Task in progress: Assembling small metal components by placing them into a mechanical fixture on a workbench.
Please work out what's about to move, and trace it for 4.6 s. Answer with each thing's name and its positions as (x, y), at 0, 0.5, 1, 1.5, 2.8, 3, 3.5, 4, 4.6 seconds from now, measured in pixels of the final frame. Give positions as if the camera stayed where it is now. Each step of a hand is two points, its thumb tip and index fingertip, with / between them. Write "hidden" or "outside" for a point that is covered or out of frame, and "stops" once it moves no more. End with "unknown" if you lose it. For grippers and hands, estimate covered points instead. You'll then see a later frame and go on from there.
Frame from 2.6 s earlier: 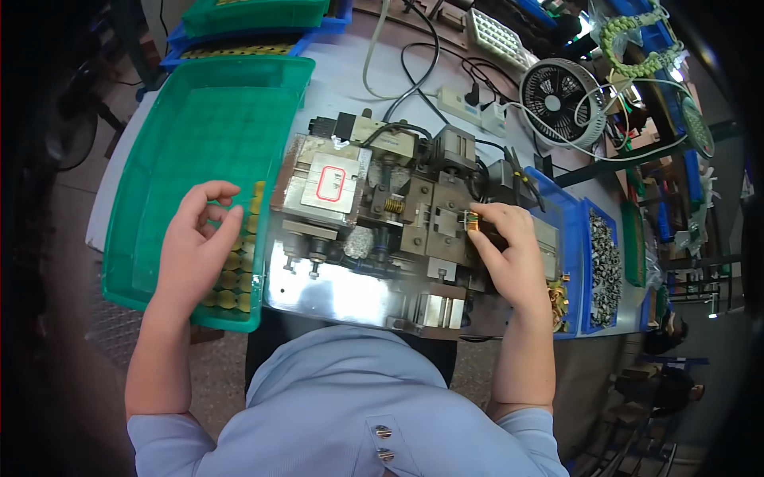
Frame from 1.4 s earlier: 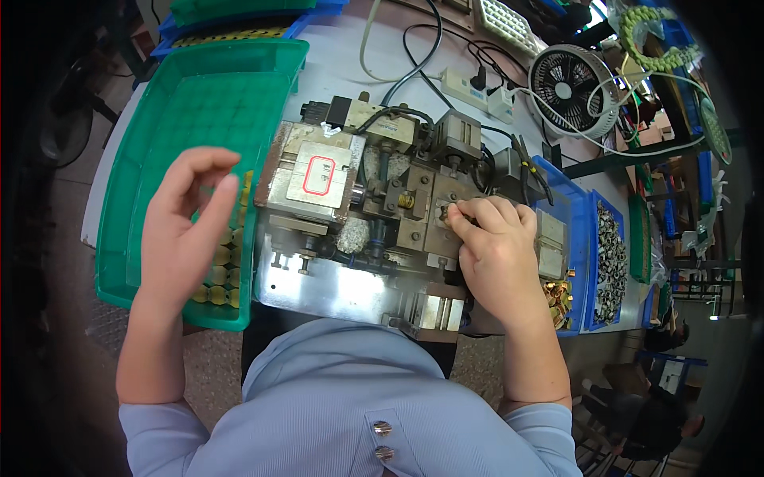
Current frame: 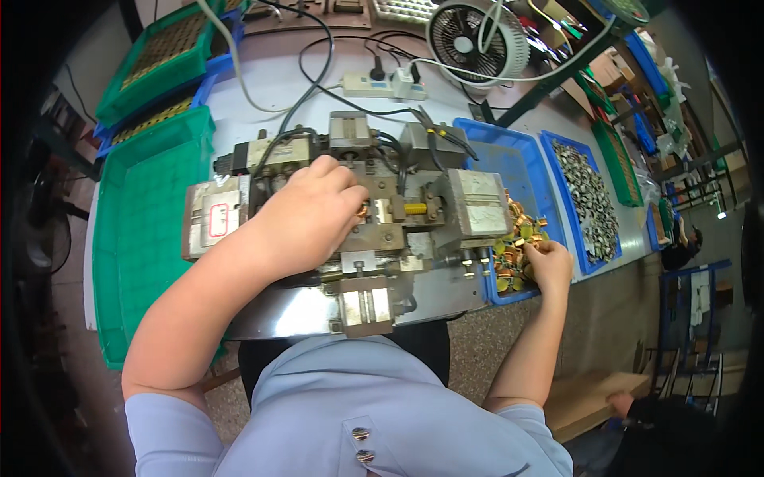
copper coil with yellow base: (362, 211) (368, 192) (150, 252) (161, 281) (180, 329) stops
copper coil with yellow base: hidden (547, 240) (572, 237) (579, 214) (417, 190) (386, 196) (375, 201) (367, 205) (363, 207)
left hand: (354, 213)/(355, 200) (360, 198)/(368, 176) (156, 262)/(155, 243) (161, 283)/(160, 271) (176, 323)/(176, 310) (159, 269)/(157, 255) (167, 261)/(163, 243) (174, 263)/(171, 248) (170, 266)/(170, 252)
right hand: (528, 249)/(539, 249) (540, 241)/(547, 234) (575, 240)/(571, 230) (589, 218)/(579, 205) (420, 208)/(416, 176) (396, 211)/(385, 182) (387, 209)/(367, 189) (379, 211)/(360, 198) (396, 222)/(362, 206)

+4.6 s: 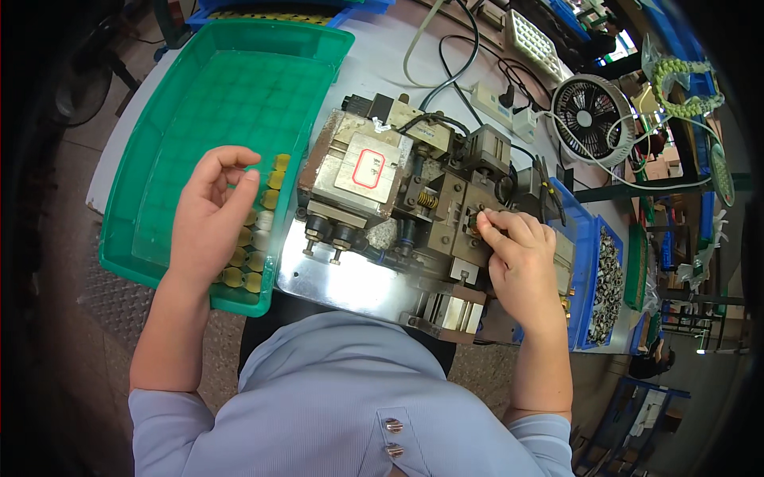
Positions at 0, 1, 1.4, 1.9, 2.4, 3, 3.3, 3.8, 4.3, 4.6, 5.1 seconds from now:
copper coil with yellow base: (476, 223) (487, 226) (484, 228) (533, 198) (216, 185) (215, 208) (222, 227) (223, 233) stops
copper coil with yellow base: hidden hidden hidden hidden (580, 303) (600, 281) (591, 268) (560, 248) (505, 226) (495, 222) (483, 224)
left hand: (252, 182)/(258, 167) (465, 225)/(473, 213) (460, 221)/(472, 210) (508, 196)/(511, 181) (210, 201)/(212, 176) (214, 215)/(217, 204) (223, 231)/(226, 221) (224, 238)/(228, 227) (212, 200)/(215, 178) (251, 183)/(253, 155) (250, 189)/(253, 160)
right hand: (496, 250)/(479, 224) (565, 327)/(569, 316) (533, 298)/(541, 288) (541, 297)/(546, 291) (579, 305)/(585, 297) (595, 291)/(603, 274) (591, 282)/(600, 260) (559, 263)/(568, 236) (507, 243)/(512, 216) (499, 238)/(501, 212) (489, 240)/(487, 214)

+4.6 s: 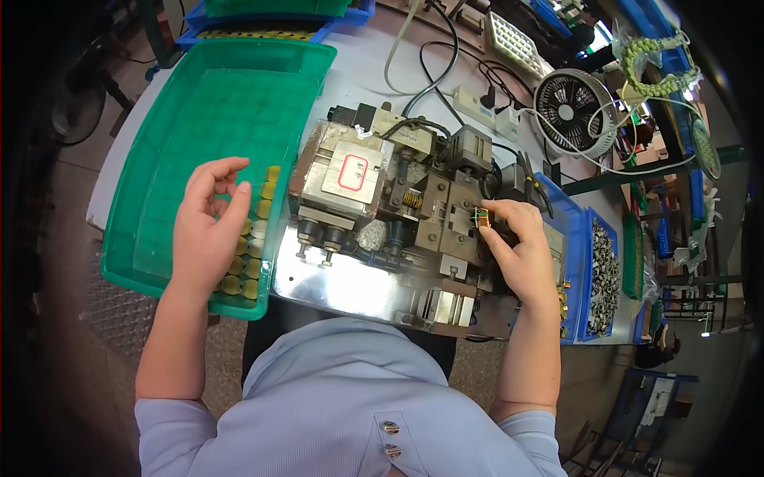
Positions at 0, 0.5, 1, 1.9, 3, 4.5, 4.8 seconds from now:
copper coil with yellow base: (481, 217) (470, 220) (462, 223) (461, 218) (232, 159) (231, 222) (225, 227)
copper coil with yellow base: hidden hidden hidden hidden hidden (579, 251) (498, 229)
left hand: (245, 193)/(246, 167) (244, 199)/(245, 172) (243, 200)/(245, 174) (447, 221)/(462, 210) (224, 175)/(226, 155) (224, 228)/(233, 218) (214, 224)/(225, 205)
right hand: (487, 233)/(486, 207) (477, 235)/(473, 210) (480, 241)/(470, 217) (568, 291)/(574, 274) (548, 275)/(553, 266) (584, 257)/(582, 237) (496, 247)/(501, 223)

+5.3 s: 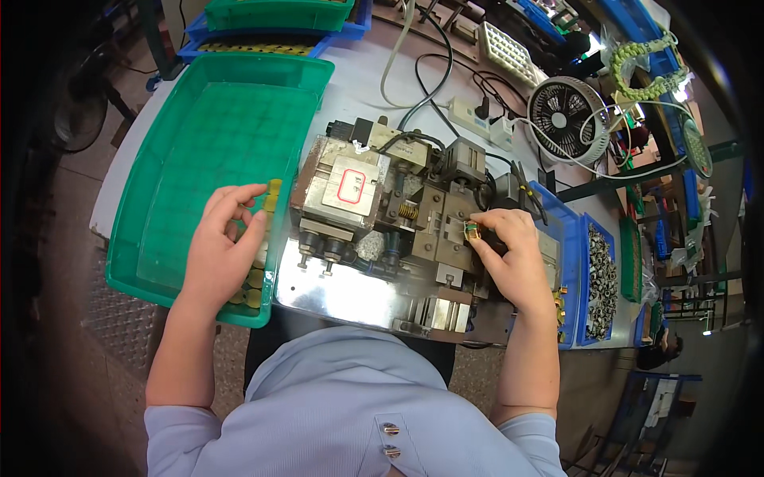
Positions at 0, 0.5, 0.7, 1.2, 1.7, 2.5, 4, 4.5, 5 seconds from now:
copper coil with yellow base: (472, 230) (465, 232) (464, 229) (455, 230) (467, 233) (479, 229) (189, 241) (194, 288) (199, 286)
copper coil with yellow base: hidden hidden hidden hidden hidden hidden (558, 295) (563, 296) (579, 282)
left hand: (259, 221)/(264, 191) (263, 226)/(267, 199) (264, 227)/(268, 201) (256, 220)/(263, 195) (453, 233)/(463, 220) (463, 229)/(467, 218) (191, 245)/(193, 238) (196, 291)/(194, 282) (202, 291)/(201, 282)
right hand: (478, 243)/(476, 221) (469, 245)/(467, 223) (472, 244)/(468, 222) (474, 253)/(461, 226) (522, 255)/(522, 224) (542, 280)/(550, 271) (558, 300)/(565, 290) (562, 301)/(572, 292) (576, 286)/(585, 274)

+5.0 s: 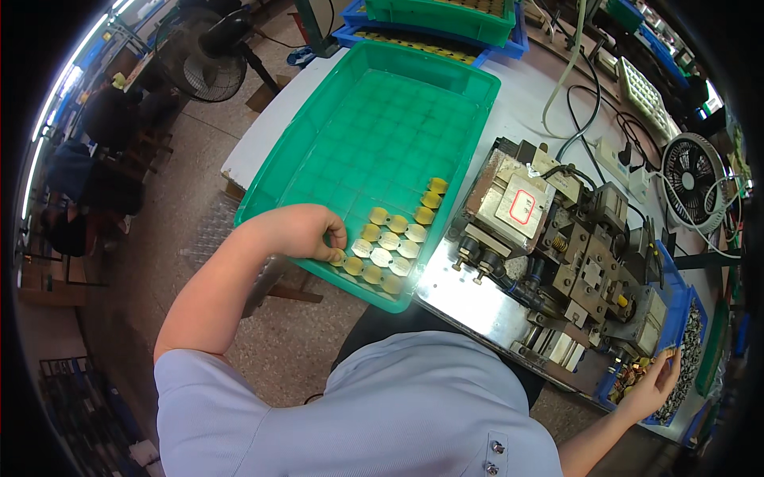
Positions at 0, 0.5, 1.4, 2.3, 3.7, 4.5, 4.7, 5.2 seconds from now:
copper coil with yellow base: (670, 354) (607, 272) (597, 274) (590, 272) (430, 150) (333, 205) (310, 240) (315, 245)
copper coil with yellow base: hidden hidden hidden hidden (650, 360) (663, 366) (669, 367) (685, 343)
left hand: (333, 261)/(334, 252) (409, 160)/(411, 139) (431, 175)/(437, 155) (463, 188)/(474, 171) (408, 163)/(416, 141) (332, 214)/(336, 207) (306, 245)/(312, 236) unknown
right hand: (666, 358)/(677, 348) (603, 285)/(611, 265) (597, 287)/(602, 267) (598, 300)/(592, 271) (634, 357)/(635, 356) (667, 369)/(667, 360) (669, 370)/(671, 358) (683, 353)/(688, 333)

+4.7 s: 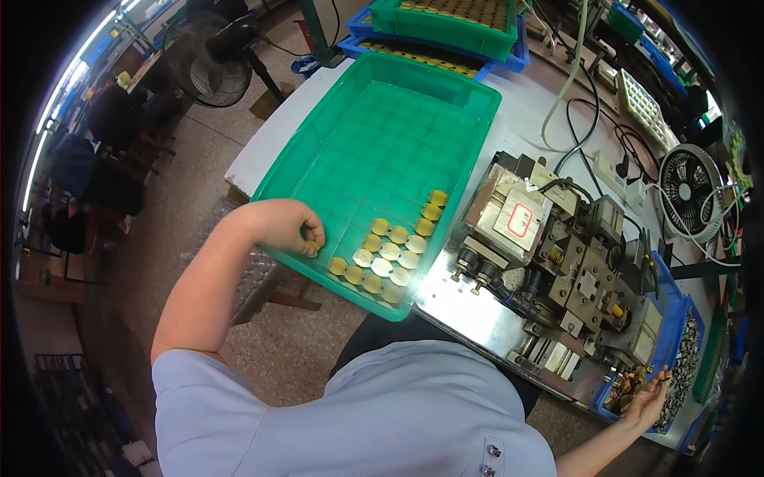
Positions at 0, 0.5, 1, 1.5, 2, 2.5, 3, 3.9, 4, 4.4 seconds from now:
copper coil with yellow base: (666, 376) (681, 352) (610, 293) (596, 287) (592, 286) (585, 284) (590, 286) (619, 266) (600, 217) (348, 180)
copper coil with yellow base: hidden hidden hidden hidden hidden hidden hidden (627, 375) (636, 377) (664, 382)
right hand: (666, 378)/(668, 366) (679, 361)/(685, 341) (608, 305)/(618, 283) (600, 300)/(602, 276) (594, 301)/(595, 278) (594, 307)/(589, 285) (637, 326)/(643, 300) (617, 388)/(628, 377) (631, 388)/(639, 378) (665, 389)/(672, 370)

